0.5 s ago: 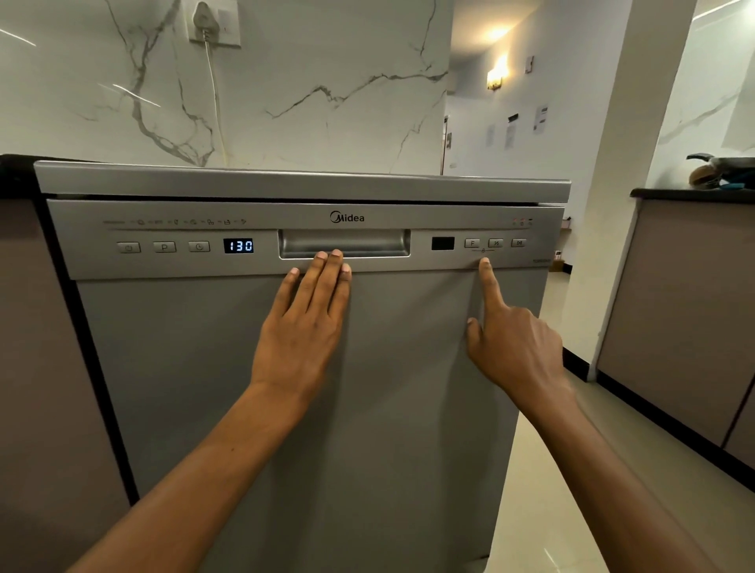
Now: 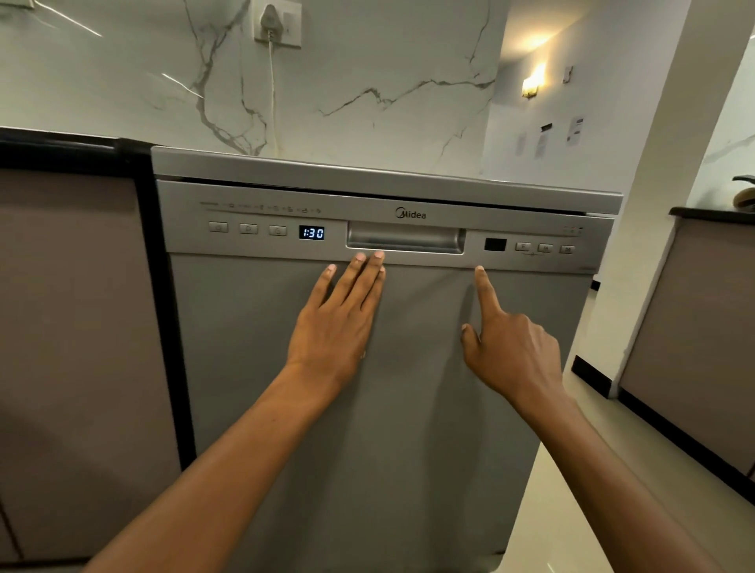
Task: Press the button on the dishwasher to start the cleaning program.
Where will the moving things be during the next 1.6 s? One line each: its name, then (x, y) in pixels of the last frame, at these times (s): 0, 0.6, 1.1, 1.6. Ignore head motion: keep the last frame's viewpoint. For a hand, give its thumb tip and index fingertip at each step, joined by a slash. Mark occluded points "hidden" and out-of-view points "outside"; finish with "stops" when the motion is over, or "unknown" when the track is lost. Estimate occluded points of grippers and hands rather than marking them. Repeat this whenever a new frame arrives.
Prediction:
left hand: (364, 329)/(378, 258) (260, 347)/(217, 266) (261, 339)/(222, 270) (241, 352)/(213, 273)
right hand: (471, 319)/(490, 258) (375, 313)/(395, 252) (351, 305)/(396, 254) (352, 297)/(397, 248)

